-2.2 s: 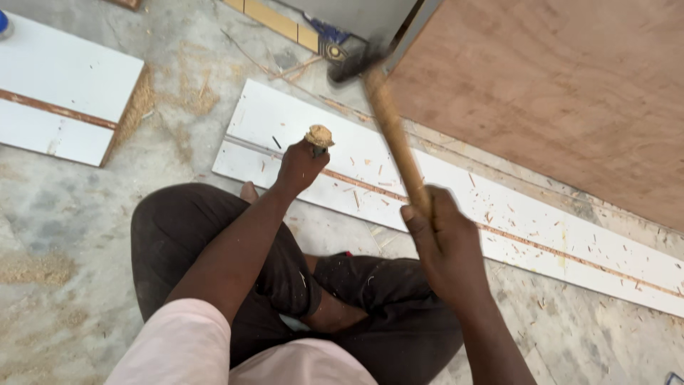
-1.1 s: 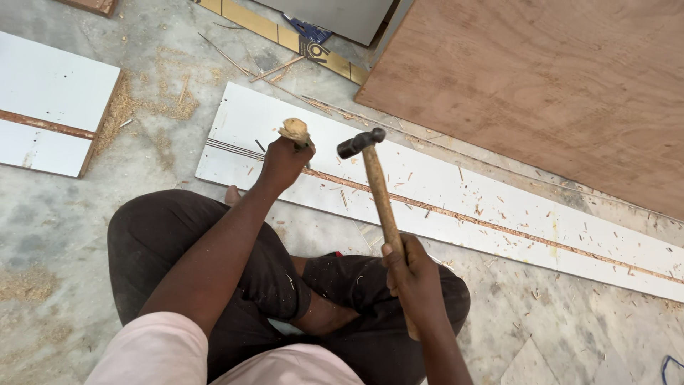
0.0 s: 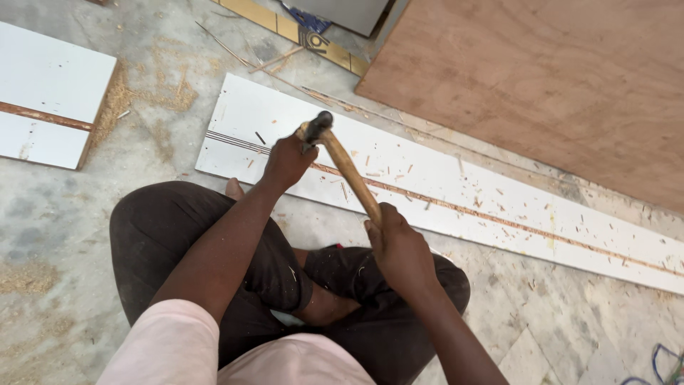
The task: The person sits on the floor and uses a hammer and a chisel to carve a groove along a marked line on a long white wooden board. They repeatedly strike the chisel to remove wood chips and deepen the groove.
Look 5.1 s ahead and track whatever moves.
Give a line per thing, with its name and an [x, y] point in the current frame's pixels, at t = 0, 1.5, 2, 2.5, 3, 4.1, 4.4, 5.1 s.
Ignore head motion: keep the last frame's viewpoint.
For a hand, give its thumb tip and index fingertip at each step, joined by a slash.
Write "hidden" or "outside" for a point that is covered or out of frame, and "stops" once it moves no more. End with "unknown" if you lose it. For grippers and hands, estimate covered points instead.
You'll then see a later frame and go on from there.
ball-peen hammer with wooden handle: [356, 182] [386, 228] [392, 227] [388, 199] [375, 166] [386, 182] [374, 193] [388, 169]
chisel with worn wooden handle: [305, 147] [293, 136] [291, 136] [299, 143] [301, 146] [292, 127] [296, 135] [297, 137]
left hand: [316, 151]/[309, 146] [305, 138]/[296, 138] [304, 140]/[298, 138] [308, 145]/[300, 141] [311, 147]/[301, 146] [306, 130]/[299, 131] [307, 138]/[297, 139] [306, 143]/[296, 137]
right hand: [367, 218]/[380, 206] [384, 247]/[377, 251] [389, 244]/[379, 243] [386, 231]/[384, 225] [383, 205]/[395, 195] [383, 216]/[383, 219] [371, 224]/[373, 228] [388, 226]/[393, 218]

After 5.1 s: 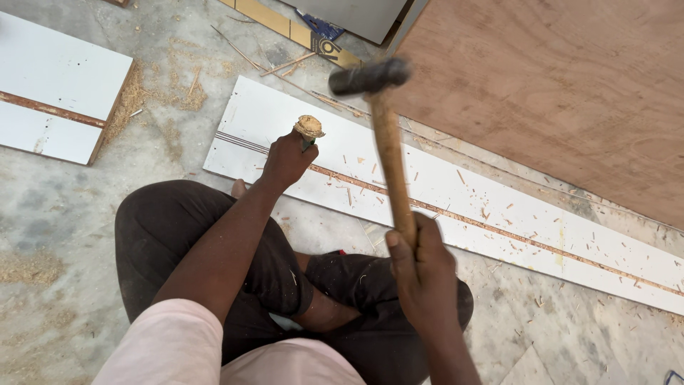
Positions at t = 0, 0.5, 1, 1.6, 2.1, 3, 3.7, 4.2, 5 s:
ball-peen hammer with wooden handle: [395, 176] [384, 165] [394, 187] [380, 187] [575, 155] [368, 175] [368, 180] [397, 160] [355, 182]
chisel with worn wooden handle: [306, 141] [302, 143] [294, 130] [298, 137] [302, 143] [283, 128] [297, 133] [302, 139] [284, 137]
left hand: [314, 147]/[304, 140] [312, 149]/[301, 153] [305, 134]/[295, 133] [306, 141]/[298, 138] [309, 146]/[300, 142] [298, 135]/[290, 129] [308, 138]/[299, 133] [309, 145]/[300, 139] [300, 139]/[293, 133]
right hand: [392, 234]/[398, 226] [392, 224]/[404, 215] [391, 230]/[388, 234] [377, 228]/[380, 227] [446, 229]/[455, 215] [377, 218]/[388, 216] [373, 223]/[381, 226] [396, 223]/[408, 212] [365, 216]/[376, 218]

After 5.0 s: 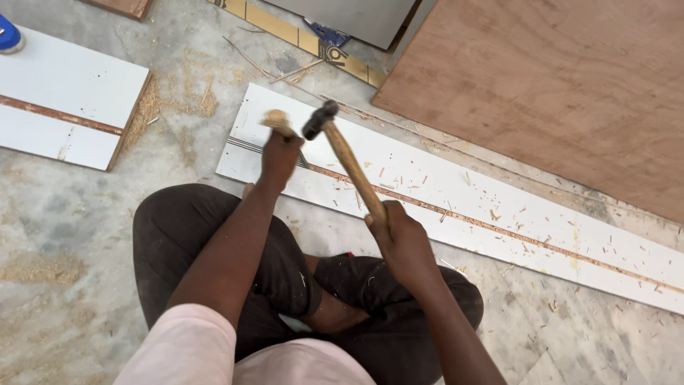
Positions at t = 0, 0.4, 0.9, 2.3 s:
ball-peen hammer with wooden handle: [358, 179] [400, 204] [366, 159] [338, 137]
right hand: [368, 212]/[379, 214] [397, 233]/[399, 240] [370, 200]/[377, 201] [356, 165]/[376, 160]

